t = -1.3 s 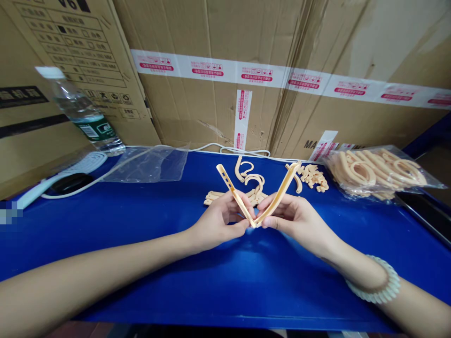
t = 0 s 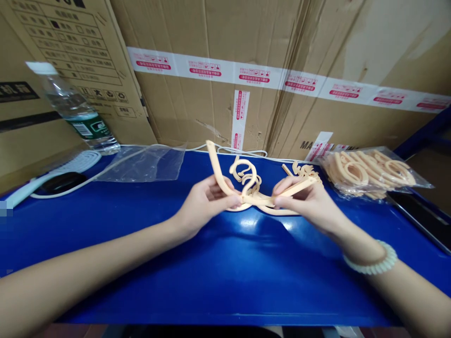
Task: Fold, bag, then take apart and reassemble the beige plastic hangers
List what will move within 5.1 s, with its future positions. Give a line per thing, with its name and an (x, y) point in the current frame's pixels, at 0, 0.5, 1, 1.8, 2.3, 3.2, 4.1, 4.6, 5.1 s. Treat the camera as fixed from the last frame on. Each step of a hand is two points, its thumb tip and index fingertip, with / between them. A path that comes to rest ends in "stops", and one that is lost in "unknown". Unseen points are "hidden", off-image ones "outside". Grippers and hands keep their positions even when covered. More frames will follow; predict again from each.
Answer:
beige plastic hanger: (247, 198) (253, 187) (255, 192) stops
left hand: (244, 200)/(232, 189) (222, 180)/(217, 173) (217, 211)/(213, 210) (220, 208)/(210, 207) (221, 212)/(210, 212) (227, 213)/(219, 217) (218, 180)/(219, 188) (215, 182)/(210, 190) (218, 179)/(202, 192)
right hand: (271, 203)/(275, 198) (293, 198)/(298, 200) (298, 219)/(298, 218) (301, 209)/(302, 207) (291, 216)/(299, 214) (278, 221)/(285, 224) (259, 249)/(272, 252) stops

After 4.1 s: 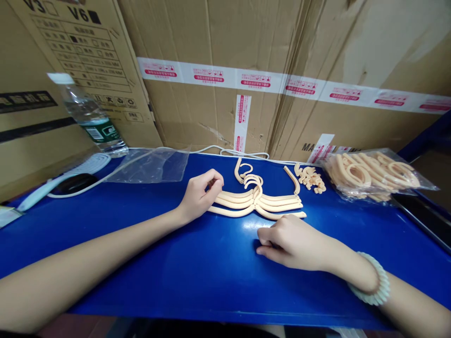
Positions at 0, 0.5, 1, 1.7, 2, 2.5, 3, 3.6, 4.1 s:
beige plastic hanger arm: (237, 172) (237, 172) (237, 172) (237, 172) (237, 172) (238, 174) (237, 166) (241, 172) (236, 195)
beige plastic hanger hook: (247, 168) (247, 168) (247, 168) (247, 168) (247, 168) (247, 168) (248, 169) (270, 175) (261, 193)
left hand: (220, 181)/(221, 189) (217, 183)/(212, 191) (220, 180)/(205, 193) (220, 185)/(217, 187) (221, 178)/(219, 178) (236, 179)/(243, 175) (232, 179)/(238, 180) (236, 185)/(240, 189) (249, 214)/(239, 196)
right hand: (260, 249)/(272, 251) (261, 248)/(273, 251) (260, 249)/(273, 251) (260, 255)/(275, 261) (262, 230)/(275, 235) (267, 158)/(266, 157) (250, 172)/(245, 173) (273, 164)/(270, 168) (265, 205)/(261, 201)

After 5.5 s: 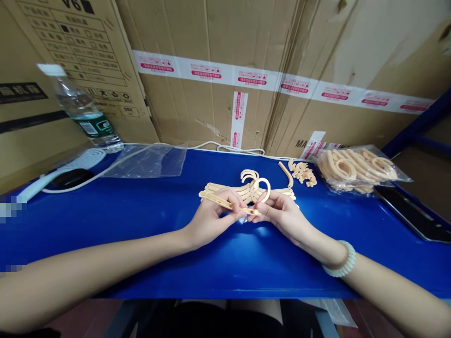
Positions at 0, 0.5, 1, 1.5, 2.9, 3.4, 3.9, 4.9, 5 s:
beige plastic hanger arm: (224, 202) (224, 196) (231, 193) (220, 188) (225, 192) (226, 196) (232, 195) (216, 171) (218, 175)
beige plastic hanger hook: (264, 189) (267, 190) (261, 193) (251, 177) (244, 196) (241, 204) (247, 199) (249, 154) (251, 158)
beige plastic hanger arm: (288, 174) (288, 174) (288, 174) (288, 173) (276, 189) (273, 192) (277, 198) (270, 185) (270, 189)
left hand: (245, 211)/(237, 215) (249, 211)/(238, 207) (253, 218)/(244, 200) (250, 208)/(244, 200) (250, 216)/(246, 211) (250, 225)/(248, 218) (251, 223)/(246, 215) (217, 170)/(215, 166) (216, 175)/(216, 170)
right hand: (256, 207)/(257, 205) (253, 206)/(260, 208) (254, 207)/(254, 205) (290, 184)/(284, 186) (256, 210)/(255, 205) (254, 217)/(256, 208) (252, 221)/(257, 213) (284, 190)/(287, 185) (284, 195)/(289, 192)

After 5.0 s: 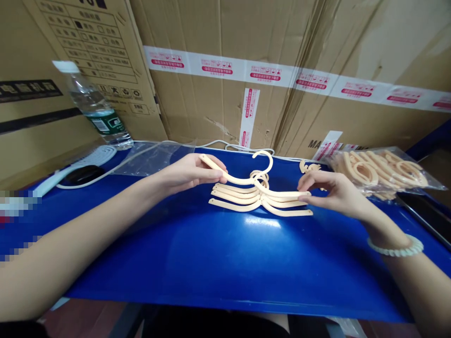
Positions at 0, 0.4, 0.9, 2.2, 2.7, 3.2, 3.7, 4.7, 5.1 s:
stack of beige plastic hangers: (261, 199) (261, 200) (261, 195) (255, 174) (257, 172) stops
beige plastic hanger arm: (227, 177) (241, 191) (242, 186) hidden hidden hidden hidden hidden hidden
beige plastic hanger hook: (265, 160) (263, 179) (259, 174) hidden hidden hidden hidden hidden hidden
beige plastic hanger: (261, 206) (259, 211) (258, 202) (253, 181) (256, 178) (255, 176) (255, 176) (255, 176) (249, 182)
left hand: (226, 177)/(225, 171) (227, 203)/(222, 203) (228, 201)/(226, 206) (246, 209)/(241, 193) (246, 208)/(244, 188) (244, 204)/(245, 183) (243, 205)/(246, 186) (240, 203)/(243, 184) (234, 193)/(241, 191)
right hand: (299, 201)/(303, 197) (304, 217)/(306, 215) (297, 207)/(299, 210) (279, 203)/(272, 192) (277, 201)/(274, 186) (275, 204)/(272, 186) (277, 208)/(271, 194) (309, 181)/(303, 180) (310, 174)/(304, 172)

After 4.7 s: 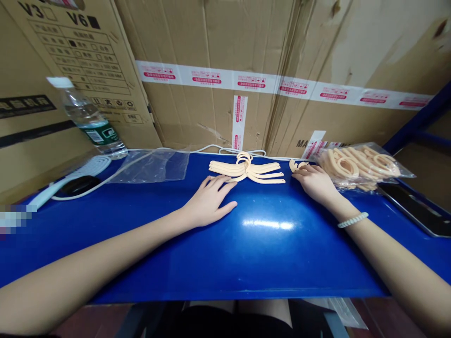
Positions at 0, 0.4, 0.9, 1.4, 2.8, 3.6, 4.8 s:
small beige hanger end piece: (296, 166) (296, 167) (292, 165) (298, 156) (292, 176) (302, 166) (302, 187)
left hand: (235, 202)/(237, 184) (229, 193)/(235, 190) (231, 189)/(232, 192) (228, 186)/(232, 184) (226, 187)/(231, 186) (226, 187)/(232, 185) (220, 186)/(224, 186)
right hand: (298, 177)/(293, 177) (298, 171)/(293, 169) (301, 163)/(298, 165) (291, 172)/(289, 173) (282, 181)/(287, 184) (286, 174)/(292, 180) (301, 188)/(299, 185)

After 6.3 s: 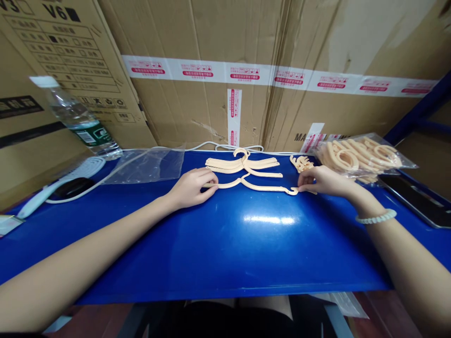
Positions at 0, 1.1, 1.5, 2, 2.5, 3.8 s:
left hand: (216, 186)/(216, 187) (208, 174)/(212, 175) stops
right hand: (297, 191)/(301, 190) (331, 154)/(320, 156) (319, 158)/(311, 157) (308, 158)/(304, 158) (303, 158)/(302, 159) (284, 175)/(292, 178)

